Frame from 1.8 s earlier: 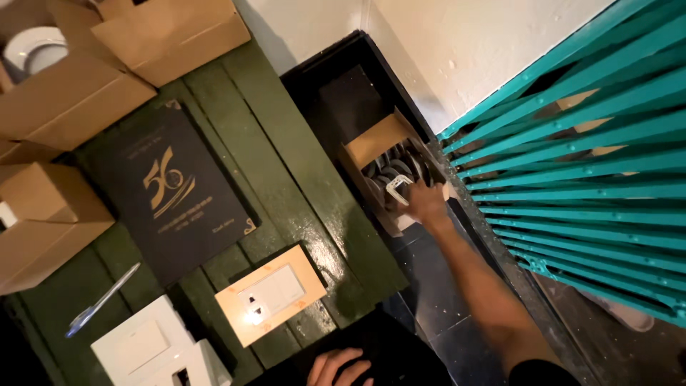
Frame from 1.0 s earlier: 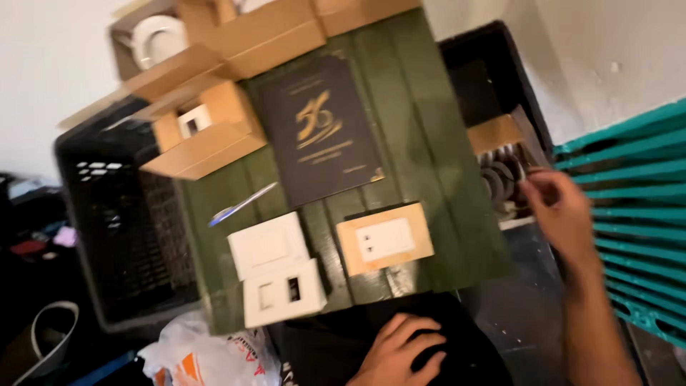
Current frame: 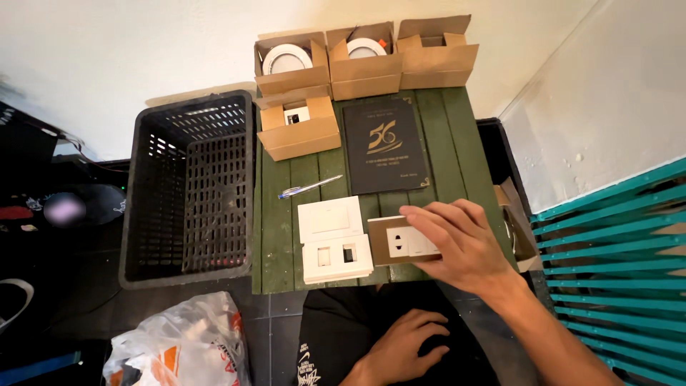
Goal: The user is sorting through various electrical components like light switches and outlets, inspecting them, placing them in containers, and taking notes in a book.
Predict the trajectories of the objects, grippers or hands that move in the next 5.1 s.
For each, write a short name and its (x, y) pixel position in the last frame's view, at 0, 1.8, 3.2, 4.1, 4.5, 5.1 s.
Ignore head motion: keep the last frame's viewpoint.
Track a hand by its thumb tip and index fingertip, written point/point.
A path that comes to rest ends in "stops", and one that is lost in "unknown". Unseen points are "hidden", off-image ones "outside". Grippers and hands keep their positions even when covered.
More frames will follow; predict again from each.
white single switch plate: (330, 219) (330, 219) (445, 195) (494, 225) (511, 224) (511, 224)
white two-hole faceplate: (337, 255) (337, 255) (337, 255) (337, 255) (337, 255) (336, 234)
left hand: (445, 347)/(447, 334) (443, 319)/(445, 315) (437, 336)/(441, 328) (452, 309)/(454, 308) (448, 317)/(447, 315) (432, 344)/(436, 331)
right hand: (399, 250)/(408, 216) (517, 204)/(544, 203) (476, 207)/(480, 191) (495, 231)/(503, 235) (539, 210)/(549, 207) (337, 265)/(339, 240)

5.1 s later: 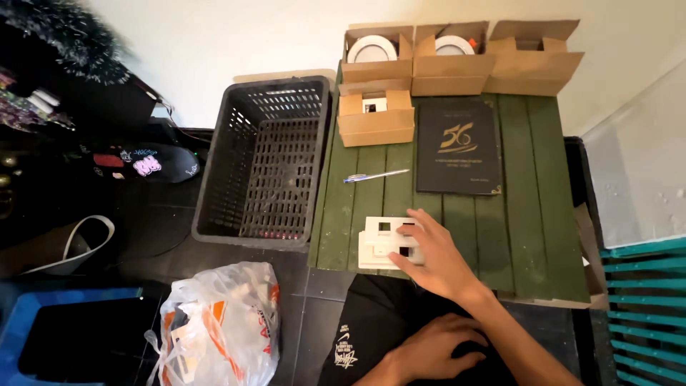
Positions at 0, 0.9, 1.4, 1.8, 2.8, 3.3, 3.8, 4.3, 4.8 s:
white two-hole faceplate: (394, 226) (416, 275) (482, 288) (606, 269) hidden hidden hidden hidden hidden
white rectangular cover frame: (384, 253) (384, 253) (384, 253) (396, 248) (439, 262) (453, 285) (455, 285) (631, 245) (542, 260)
white switch module with mounting bracket: (387, 251) (387, 251) (387, 251) (387, 251) (387, 251) (387, 251) (387, 251) (387, 251) (402, 244)
left hand: (479, 354)/(485, 343) (394, 306)/(381, 275) (423, 298)/(416, 253) (400, 264)/(396, 226) (450, 278)/(432, 232) (455, 308)/(431, 252) (454, 312)/(436, 252) (424, 268)/(414, 220) (407, 260)/(410, 226)
right hand: (393, 255)/(398, 232) (429, 303)/(441, 271) (492, 318)/(507, 271) (589, 276)/(613, 278) (591, 272)/(610, 253) (472, 314)/(494, 276) (479, 323)/(500, 277) (620, 268)/(646, 268) (532, 268)/(550, 269)

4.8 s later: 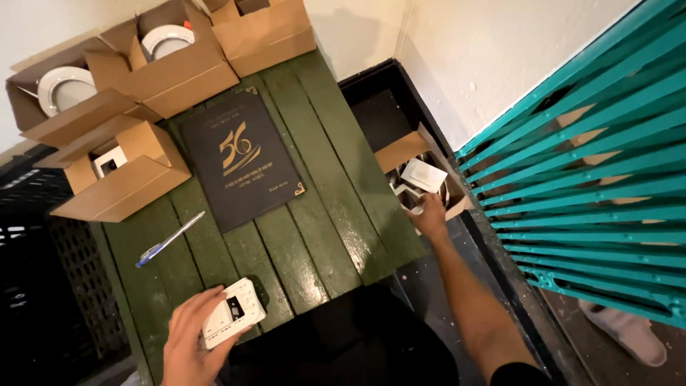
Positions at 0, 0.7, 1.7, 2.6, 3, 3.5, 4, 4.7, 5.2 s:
white switch module with mounting bracket: (230, 312) (256, 285) (258, 374) (304, 378) (401, 362) (429, 199) (420, 182) (412, 180) hidden
white rectangular cover frame: hidden hidden (251, 283) (251, 283) (251, 283) (251, 283) (280, 287) (452, 185) (433, 191)
left hand: (243, 327)/(225, 291) (266, 301)/(246, 272) outside outside (391, 384)/(386, 356) (269, 311)/(234, 270) (292, 309)/(263, 277) (364, 267)/(344, 229) (344, 291)/(321, 262)
right hand: (405, 209)/(419, 202) (350, 264)/(357, 251) outside/(264, 359) outside/(306, 323) (418, 372)/(405, 328) (436, 206)/(441, 196) (438, 190)/(443, 179) (458, 179)/(468, 163) (435, 195)/(431, 183)

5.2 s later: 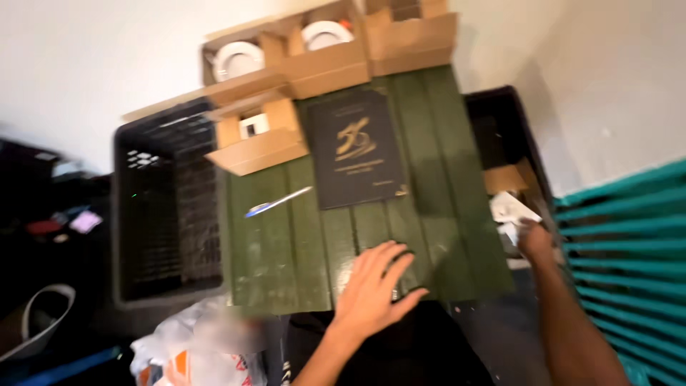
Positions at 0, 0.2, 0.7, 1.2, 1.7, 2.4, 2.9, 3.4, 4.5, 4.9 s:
black notebook with gold lettering: (356, 148) (356, 148) (358, 141) (377, 237) (338, 301) (346, 285) (360, 279) (356, 281) (353, 282) (347, 286)
blue and clear ballpoint pen: (278, 202) (278, 202) (278, 202) (278, 202) (278, 202) (274, 199) (476, 198) (467, 228) (478, 202) (493, 194)
left hand: (423, 290)/(409, 256) (416, 291)/(401, 261) (363, 206)/(333, 172) (374, 314)/(355, 282) (261, 359)/(277, 308) (329, 331)/(302, 302) (419, 334)/(402, 295) (349, 334)/(332, 306) (315, 344)/(301, 329) (301, 346)/(292, 340)
right hand: (516, 232)/(515, 219) (527, 216)/(532, 206) (395, 166)/(406, 146) (409, 272)/(421, 243) outside (307, 197)/(310, 192) (439, 188)/(442, 192) (455, 200)/(452, 181) (450, 207)/(511, 164) (474, 208)/(480, 173)

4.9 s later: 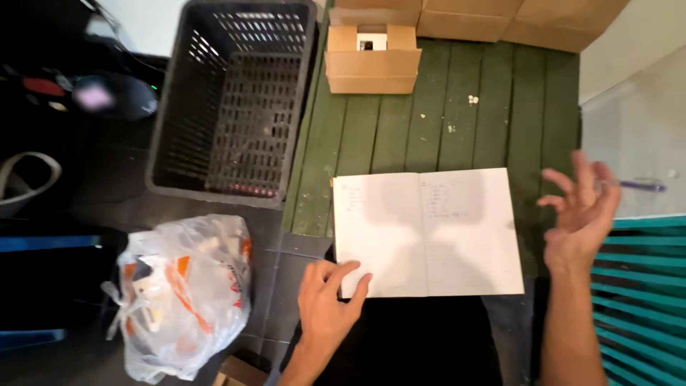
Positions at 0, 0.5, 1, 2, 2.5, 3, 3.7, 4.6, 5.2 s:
blue and clear ballpoint pen: (627, 184) (502, 216) (516, 255) (385, 224) (382, 229) (380, 230) (382, 229) (388, 230) (388, 228)
left hand: (367, 274)/(358, 266) (390, 268)/(387, 237) (390, 267)/(372, 238) (354, 249)/(336, 221) (350, 248)/(343, 218) stops
right hand: (585, 196)/(590, 168) (470, 215)/(483, 194) (485, 259)/(478, 242) (364, 225)/(362, 219) (367, 226)/(363, 224) (359, 223)/(360, 223) (361, 222)/(361, 222) (365, 223)/(367, 221) (372, 222)/(367, 221)

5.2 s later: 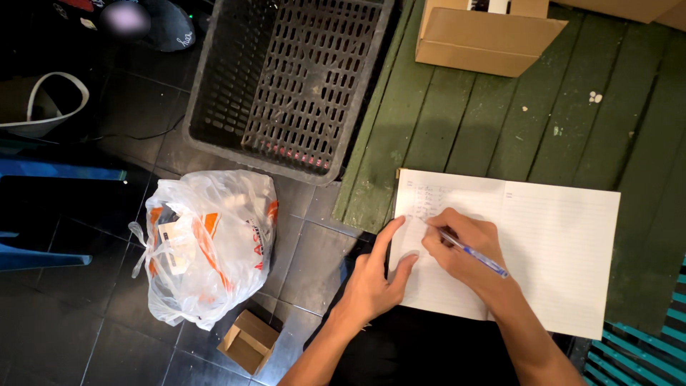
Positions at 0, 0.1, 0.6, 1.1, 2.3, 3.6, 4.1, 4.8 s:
blue and clear ballpoint pen: (466, 249) (466, 249) (474, 249) (501, 254) (477, 254) (484, 258) (488, 258) (492, 257)
right hand: (437, 229)/(431, 228) (437, 230)/(432, 230) (437, 234)/(431, 233) (453, 232)/(452, 230) (437, 230)/(434, 230) (447, 234)/(446, 234) stops

